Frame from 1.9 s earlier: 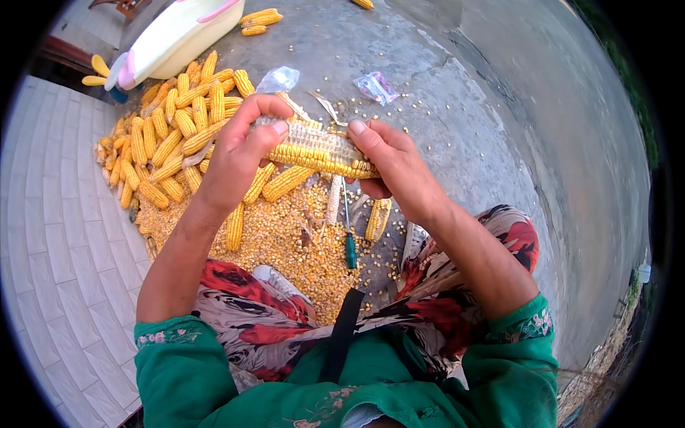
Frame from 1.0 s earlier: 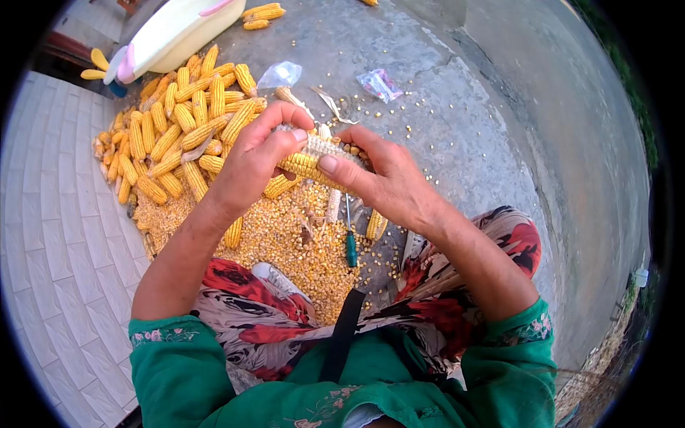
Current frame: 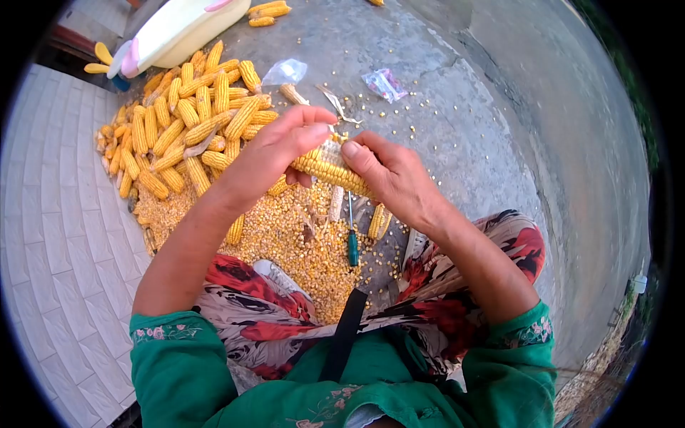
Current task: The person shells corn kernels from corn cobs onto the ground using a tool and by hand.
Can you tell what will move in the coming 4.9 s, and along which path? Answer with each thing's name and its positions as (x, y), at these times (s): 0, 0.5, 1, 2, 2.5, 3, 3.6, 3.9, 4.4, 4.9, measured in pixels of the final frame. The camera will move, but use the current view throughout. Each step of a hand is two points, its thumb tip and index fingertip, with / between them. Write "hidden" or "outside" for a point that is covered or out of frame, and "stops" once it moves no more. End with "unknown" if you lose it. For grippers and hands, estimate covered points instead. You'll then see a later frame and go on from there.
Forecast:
partly shelled yellow corn cob with dark patches: (332, 167) (332, 172) (332, 168) (332, 170) (329, 163) (325, 168) (336, 176) (331, 174) (332, 172) (320, 159)
left hand: (320, 132)/(331, 129) (317, 130)/(325, 132) (309, 127)/(327, 132) (311, 133)/(322, 129) (284, 119)/(325, 121) (306, 128)/(326, 151) (321, 150)/(332, 147) (310, 128)/(317, 138) (302, 124)/(319, 138) (305, 133)/(305, 129)
right hand: (344, 151)/(353, 157) (343, 153)/(349, 152) (346, 151)/(353, 150) (350, 146)/(347, 155) (349, 138)/(340, 158) (318, 182)/(345, 160) (349, 139)/(346, 174) (329, 158)/(335, 165) (353, 140)/(342, 175) (343, 153)/(343, 175)

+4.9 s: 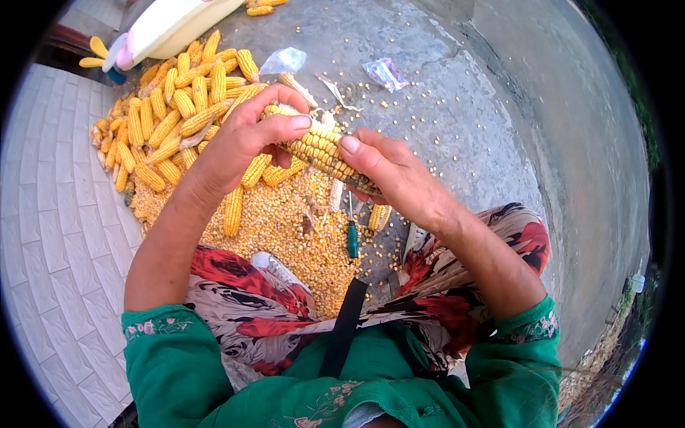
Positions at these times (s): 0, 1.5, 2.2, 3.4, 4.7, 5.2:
partly shelled yellow corn cob with dark patches: (321, 148) (319, 132) (309, 127) (325, 130) (334, 155) (330, 155)
left hand: (304, 120)/(305, 116) (288, 105)/(288, 99) (281, 105)/(279, 95) (294, 104)/(290, 99) (318, 128)/(315, 128) (311, 127)/(313, 130)
right hand: (346, 141)/(345, 165) (365, 129)/(351, 145) (358, 142)/(346, 149) (379, 111)/(353, 138) (357, 130)/(344, 165) (349, 135)/(344, 162)

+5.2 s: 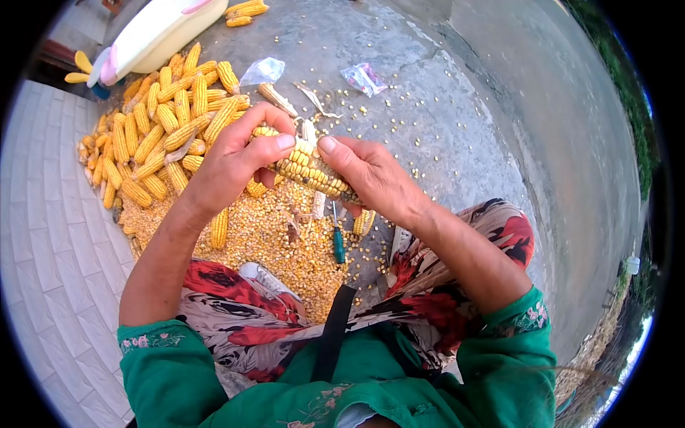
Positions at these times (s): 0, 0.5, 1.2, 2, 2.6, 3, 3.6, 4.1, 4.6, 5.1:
partly shelled yellow corn cob with dark patches: (305, 166) (300, 159) (312, 172) (307, 175) (320, 176) (318, 185) (322, 170) (322, 174) (321, 188) (331, 191)
left hand: (284, 140)/(287, 142) (276, 146)/(281, 134) (312, 143)/(308, 151) (291, 132)/(294, 149) (300, 147)/(312, 148) (314, 147)/(313, 151) (289, 138)/(311, 136) (279, 121)/(306, 135) (294, 136)/(307, 149) (303, 144)/(311, 151)
right hand: (321, 145)/(320, 170) (328, 149)/(323, 166) (312, 178)/(330, 171) (296, 190)/(317, 169) (328, 148)/(325, 164) (320, 157)/(328, 176) (327, 142)/(336, 177) (327, 146)/(327, 181) (322, 157)/(323, 185) (329, 152)/(322, 194)

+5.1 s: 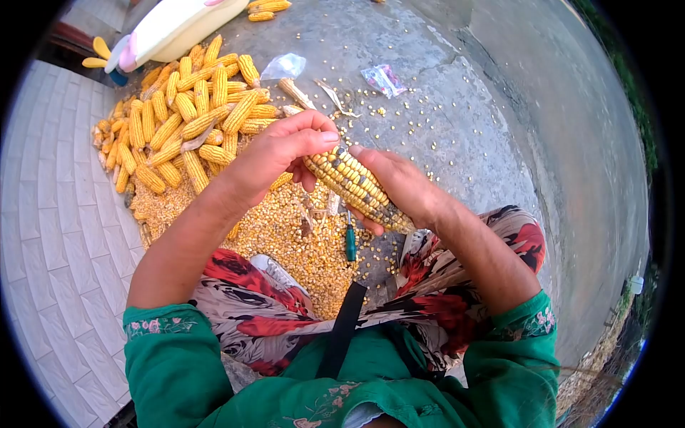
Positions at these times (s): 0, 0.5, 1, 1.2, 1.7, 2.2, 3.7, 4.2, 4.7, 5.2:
partly shelled yellow corn cob with dark patches: (353, 184) (348, 181) (347, 176) (338, 165) (333, 164) (355, 105) (350, 143) (350, 143) (352, 142) (342, 167)
left hand: (329, 137)/(335, 145) (330, 121)/(340, 137) (324, 119)/(335, 137) (309, 109)/(319, 127) (303, 107)/(314, 128) (325, 128)/(315, 98) (339, 216)/(359, 179) (321, 222)/(345, 196) (329, 213)/(339, 187) (309, 197)/(315, 173)
right hand: (354, 146)/(343, 188) (333, 153)/(339, 179) (356, 134)/(344, 172) (352, 127)/(335, 172) (357, 134)/(349, 183) (364, 110)/(342, 109) (378, 130)/(364, 139) (383, 159)/(364, 142) (379, 155)/(365, 135) (364, 162)/(355, 168)

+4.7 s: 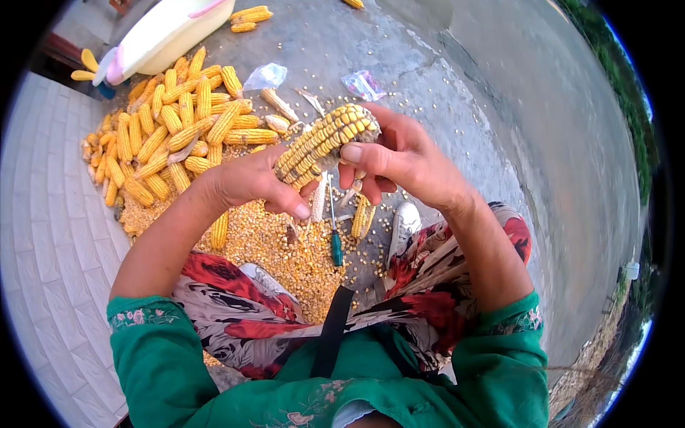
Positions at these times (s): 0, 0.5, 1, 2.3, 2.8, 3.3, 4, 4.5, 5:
partly shelled yellow corn cob with dark patches: (323, 144) (316, 170) (326, 188) (319, 184) (310, 178) (296, 175) (301, 179) (315, 175) (303, 186)
left hand: (305, 214)/(315, 189) (287, 200)/(292, 177) (288, 206)/(290, 182) (306, 185)/(312, 163) (290, 124)/(302, 142) (220, 146)/(241, 120) (279, 139)/(283, 148) (271, 134)/(287, 143) (278, 202)/(288, 161)
right hand: (346, 154)/(336, 137) (334, 162)/(329, 170) (342, 158)/(334, 180) (330, 152)/(326, 161) (316, 160)/(324, 156) (302, 190)/(302, 168) (299, 178)/(314, 178) (318, 139)/(310, 161) (305, 165)/(306, 163)

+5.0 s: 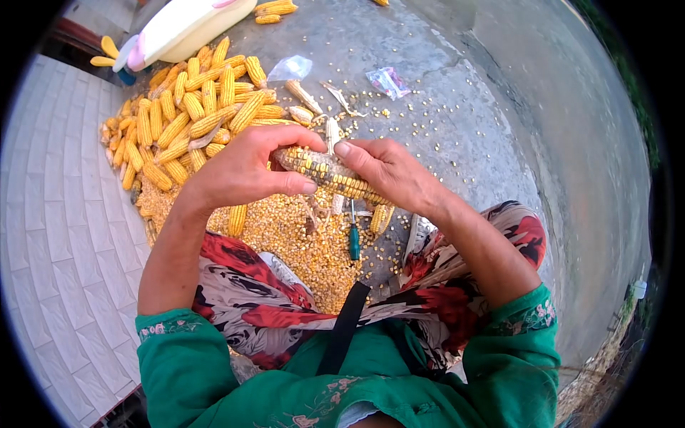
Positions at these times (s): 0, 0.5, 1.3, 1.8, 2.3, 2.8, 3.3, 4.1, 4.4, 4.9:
partly shelled yellow corn cob with dark patches: (332, 174) (331, 175) (338, 185) (350, 189) (331, 179) (342, 183) (339, 190) (351, 204) (350, 188) (342, 190)
left hand: (306, 189)/(317, 148) (315, 191)/(323, 151) (305, 192)/(309, 158) (316, 165)/(314, 156) (298, 157)/(297, 147) (315, 159)/(305, 152) (310, 176)/(306, 167) (305, 183)/(318, 171) (313, 186)/(323, 174) (313, 191)/(318, 172)
right hand: (336, 153)/(334, 152) (328, 156)/(339, 178) (335, 172)/(342, 187) (363, 148)/(342, 175) (354, 162)/(353, 194) (366, 158)/(361, 201) (353, 173)/(353, 192) (343, 171)/(345, 188) (330, 184)/(338, 180) (327, 190)/(344, 184)

